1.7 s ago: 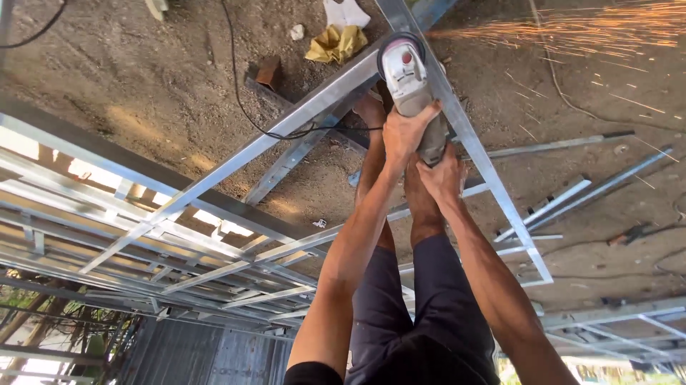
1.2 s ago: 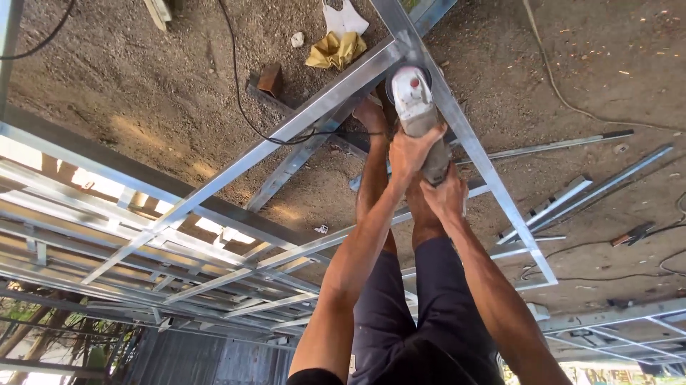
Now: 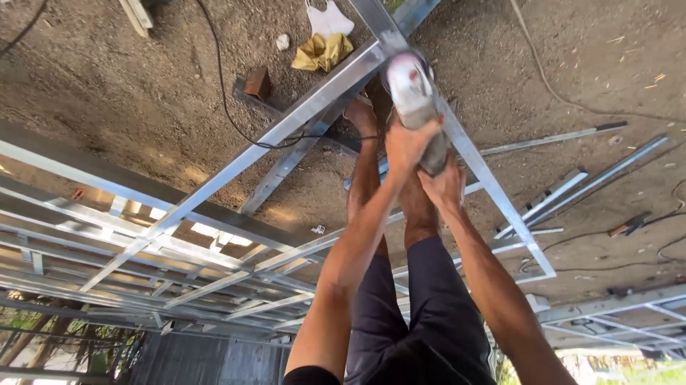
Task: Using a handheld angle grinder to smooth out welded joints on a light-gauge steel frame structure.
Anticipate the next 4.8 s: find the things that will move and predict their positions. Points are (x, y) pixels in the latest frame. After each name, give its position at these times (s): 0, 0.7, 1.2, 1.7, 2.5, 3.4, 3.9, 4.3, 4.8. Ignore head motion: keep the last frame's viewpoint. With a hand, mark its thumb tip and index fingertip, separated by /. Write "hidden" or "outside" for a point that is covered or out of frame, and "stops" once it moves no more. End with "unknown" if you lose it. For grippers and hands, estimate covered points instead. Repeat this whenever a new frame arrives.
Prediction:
white and grey corded angle grinder: (417, 110) (405, 108) (408, 104) (398, 95) (390, 112) (398, 124) (446, 158) (491, 122) (480, 123)
left hand: (454, 114)/(413, 107) (434, 113)/(404, 112) (435, 111)/(405, 112) (433, 109)/(404, 111) (416, 121)/(379, 125) (434, 144)/(400, 137) (473, 172)/(433, 161) (515, 120)/(465, 122) (514, 119)/(458, 123)
right hand: (421, 167)/(444, 152) (416, 169)/(435, 151) (416, 168)/(433, 150) (413, 162)/(432, 143) (380, 165)/(403, 149) (388, 178)/(407, 170) (425, 205)/(432, 204) (474, 170)/(474, 169) (461, 170)/(466, 165)

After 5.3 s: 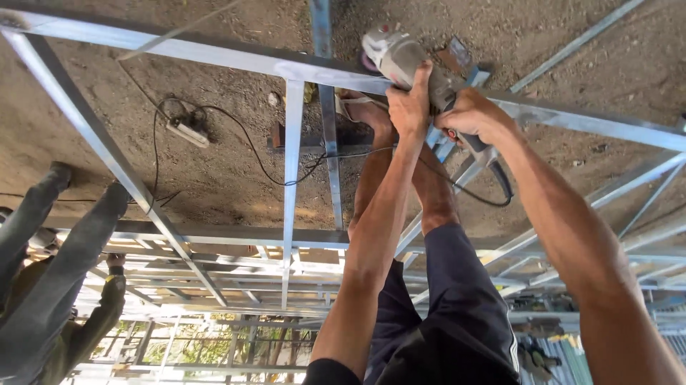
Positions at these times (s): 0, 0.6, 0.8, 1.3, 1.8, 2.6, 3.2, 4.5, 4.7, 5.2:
white and grey corded angle grinder: (424, 77) (462, 82) (413, 71) (354, 107) (348, 130) (348, 132) (349, 109) (295, 225) (306, 205) (255, 222)
left hand: (428, 60)/(406, 88) (467, 61)/(447, 92) (419, 61)/(404, 92) (361, 113)/(362, 112) (352, 133)/(348, 141) (352, 138)/(348, 143) (362, 125)/(348, 133) (307, 255)/(300, 223) (345, 275)/(303, 215) (287, 303)/(258, 240)
right hand: (442, 127)/(445, 123) (470, 130)/(469, 125) (434, 128)/(439, 126) (405, 147)/(417, 126) (389, 160)/(396, 140) (391, 163)/(397, 142) (366, 157)/(376, 141) (361, 240)/(365, 214) (365, 214)/(371, 195) (326, 234)/(335, 207)

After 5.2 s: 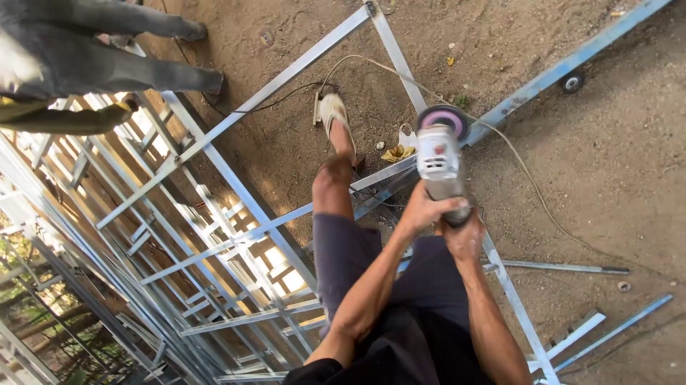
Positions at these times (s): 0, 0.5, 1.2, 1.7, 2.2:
white and grey corded angle grinder: (443, 175) (380, 89) (369, 57) (375, 54) (375, 57)
left hand: (470, 204)/(454, 181) (390, 73)/(379, 91) (373, 43)/(362, 60) (377, 36)/(367, 61) (373, 35)/(366, 57)
right hand: (439, 212)/(462, 203) (385, 133)/(400, 128) (364, 95)/(380, 94) (368, 95)/(381, 94) (369, 101)/(386, 94)

